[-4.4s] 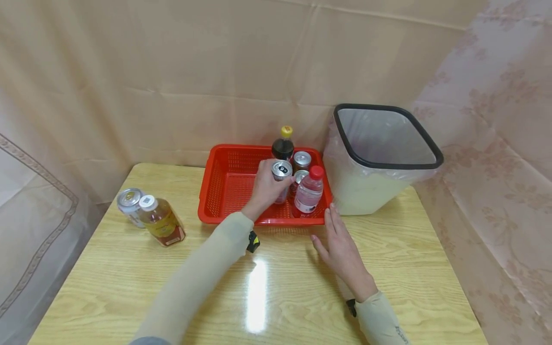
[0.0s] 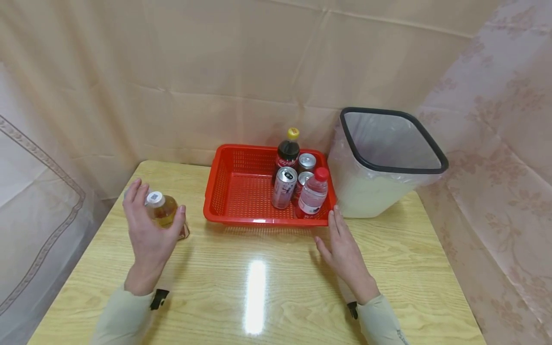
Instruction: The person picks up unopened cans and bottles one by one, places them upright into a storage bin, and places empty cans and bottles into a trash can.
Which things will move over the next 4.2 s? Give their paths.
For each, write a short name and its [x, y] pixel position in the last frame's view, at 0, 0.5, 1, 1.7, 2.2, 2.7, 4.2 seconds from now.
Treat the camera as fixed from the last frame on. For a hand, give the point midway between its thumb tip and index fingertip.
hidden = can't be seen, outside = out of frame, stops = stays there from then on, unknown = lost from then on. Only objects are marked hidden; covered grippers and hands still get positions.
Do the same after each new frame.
amber tea bottle with white cap: [166, 215] [166, 215] [166, 216] [166, 215] [165, 214] [163, 212] [220, 195]
left hand: [166, 195] [165, 199] [166, 199] [167, 201] [165, 200] [165, 196] [225, 183]

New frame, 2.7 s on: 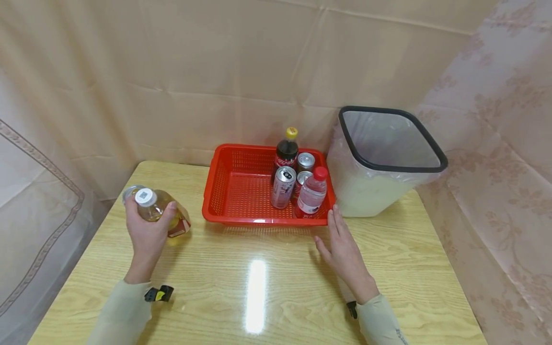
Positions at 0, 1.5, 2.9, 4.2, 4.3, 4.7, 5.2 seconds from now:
amber tea bottle with white cap: [161, 212] [218, 195] [281, 185] [288, 195] stops
left hand: [163, 196] [224, 183] [288, 175] [291, 188] [291, 191] [291, 195] [289, 190]

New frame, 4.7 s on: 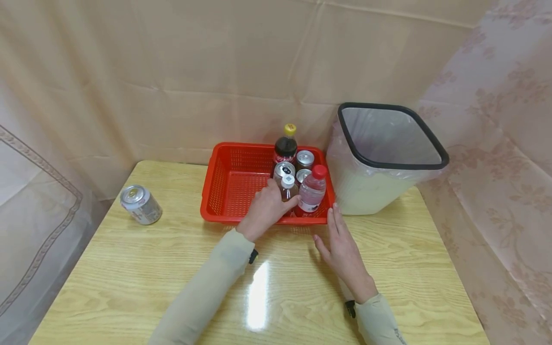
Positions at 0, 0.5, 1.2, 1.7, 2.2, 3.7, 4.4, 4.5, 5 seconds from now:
left hand: [290, 194] [287, 189] [268, 191] [246, 189] [214, 187] [137, 192] [132, 192] [133, 192] [140, 193]

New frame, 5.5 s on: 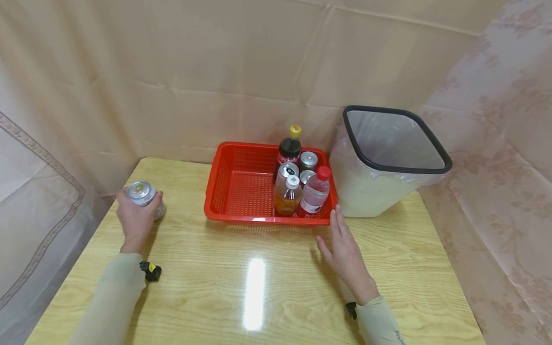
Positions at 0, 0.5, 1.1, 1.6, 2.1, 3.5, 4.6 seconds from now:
silver can with gold pull tab: [144, 199] [151, 198] [161, 191] [178, 185] [210, 184] [260, 192] [265, 200]
left hand: [145, 190] [153, 189] [164, 183] [184, 179] [216, 177] [266, 190] [268, 198]

